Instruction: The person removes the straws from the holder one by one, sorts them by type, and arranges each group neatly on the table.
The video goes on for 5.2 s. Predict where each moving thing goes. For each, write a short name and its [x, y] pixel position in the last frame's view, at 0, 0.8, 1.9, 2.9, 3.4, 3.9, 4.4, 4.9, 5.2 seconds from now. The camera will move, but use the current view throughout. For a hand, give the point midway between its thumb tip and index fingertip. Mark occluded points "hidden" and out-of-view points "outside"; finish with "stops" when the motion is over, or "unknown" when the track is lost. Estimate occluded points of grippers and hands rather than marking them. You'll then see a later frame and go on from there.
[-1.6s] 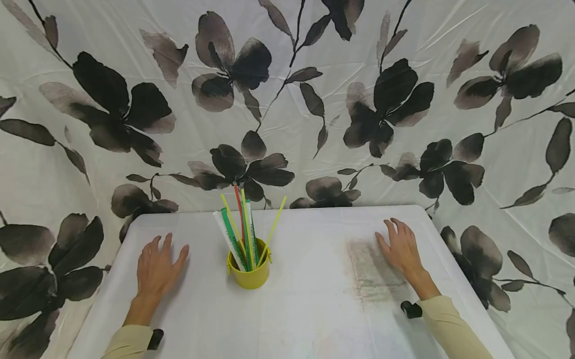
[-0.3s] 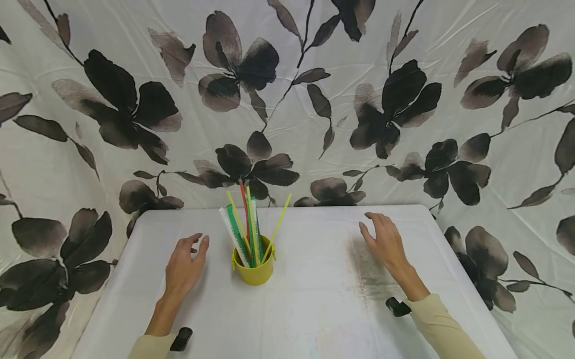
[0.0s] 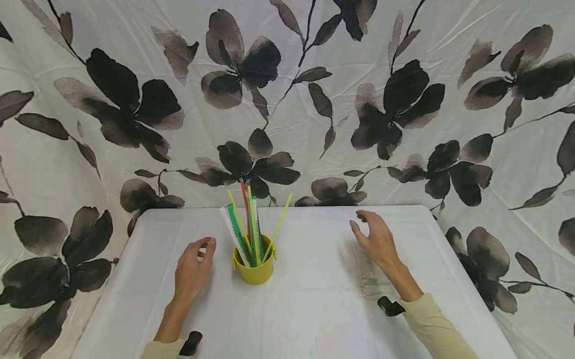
yellow straw: [277, 231] [277, 231] [277, 231] [277, 231] [276, 233] [283, 227] [288, 225] [287, 224] [292, 221]
left hand: [205, 237] [225, 251] stops
right hand: [345, 217] [320, 217] [294, 211] [273, 217] [268, 224] [277, 217] [284, 213] [284, 212] [291, 207]

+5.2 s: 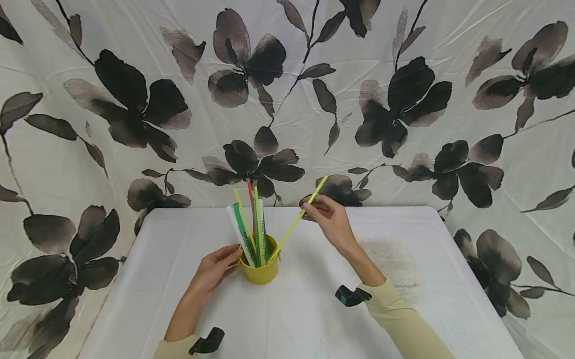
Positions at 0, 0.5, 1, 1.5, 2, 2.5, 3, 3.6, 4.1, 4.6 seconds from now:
yellow straw: [297, 219] [312, 211] [323, 218] [322, 244] [318, 267] [310, 278] [306, 281] stops
right hand: [297, 206] [313, 196] [320, 201] [316, 221] [309, 240] [299, 250] [294, 254] [294, 255] [292, 256] [292, 243]

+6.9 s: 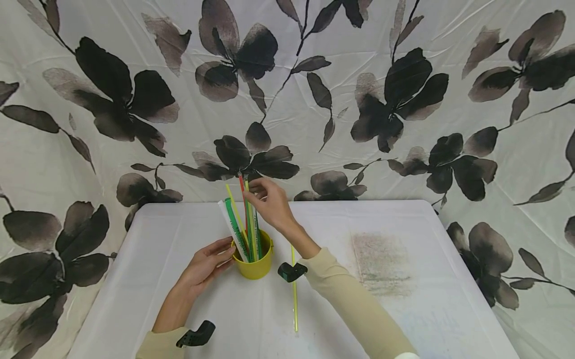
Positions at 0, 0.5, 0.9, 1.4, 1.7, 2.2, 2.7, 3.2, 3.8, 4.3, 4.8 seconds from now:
yellow straw: [251, 220] [249, 220] [255, 212] [268, 202] [278, 197] [300, 204] [310, 235] [314, 259] [314, 276] [308, 278] [304, 280]
right hand: [239, 190] [238, 191] [247, 181] [265, 162] [282, 153] [306, 160] [314, 186] [313, 209] [308, 227] [299, 232] [292, 233]

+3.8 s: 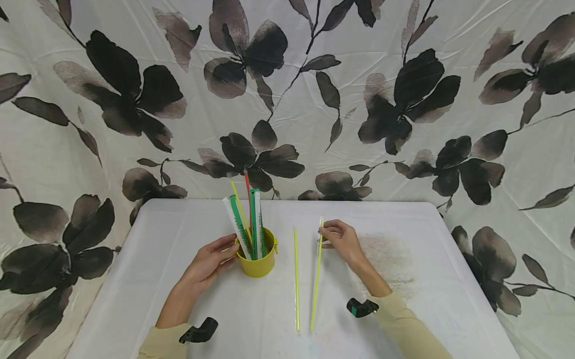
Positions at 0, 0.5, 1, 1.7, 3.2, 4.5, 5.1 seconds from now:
yellow straw: [317, 276] [311, 278] [307, 280] stops
right hand: [312, 227] [303, 231] [296, 232] [293, 234] [294, 209] [260, 185] [241, 184]

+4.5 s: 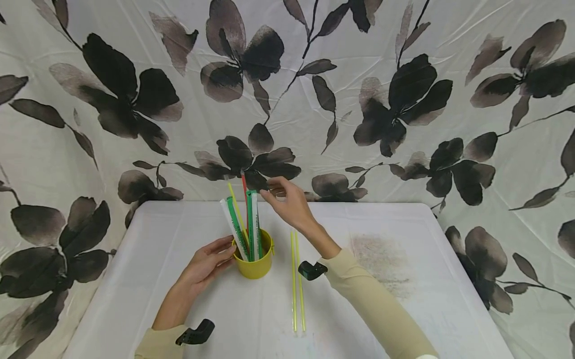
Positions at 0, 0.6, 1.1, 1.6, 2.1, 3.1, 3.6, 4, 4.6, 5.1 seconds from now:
red straw: [247, 214] [247, 214] [246, 215] [247, 202] [256, 193] [295, 200] [311, 223] [315, 243] [318, 272] [320, 276]
right hand: [257, 187] [238, 187] [234, 191] [234, 176] [249, 160] [304, 165] [319, 188] [319, 208] [314, 230] [309, 234]

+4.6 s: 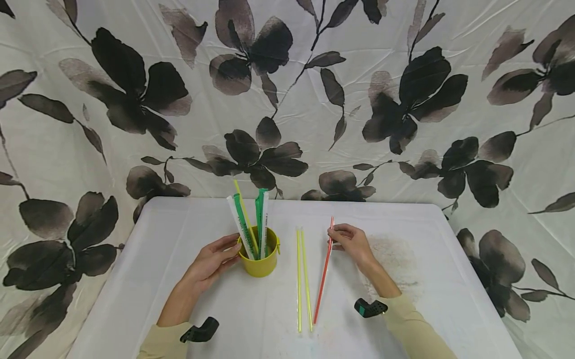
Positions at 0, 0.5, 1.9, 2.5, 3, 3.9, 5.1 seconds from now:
red straw: [324, 271] [326, 276] [314, 277] stops
right hand: [321, 229] [316, 232] [299, 237] [304, 234] [304, 223] [291, 200] [256, 179]

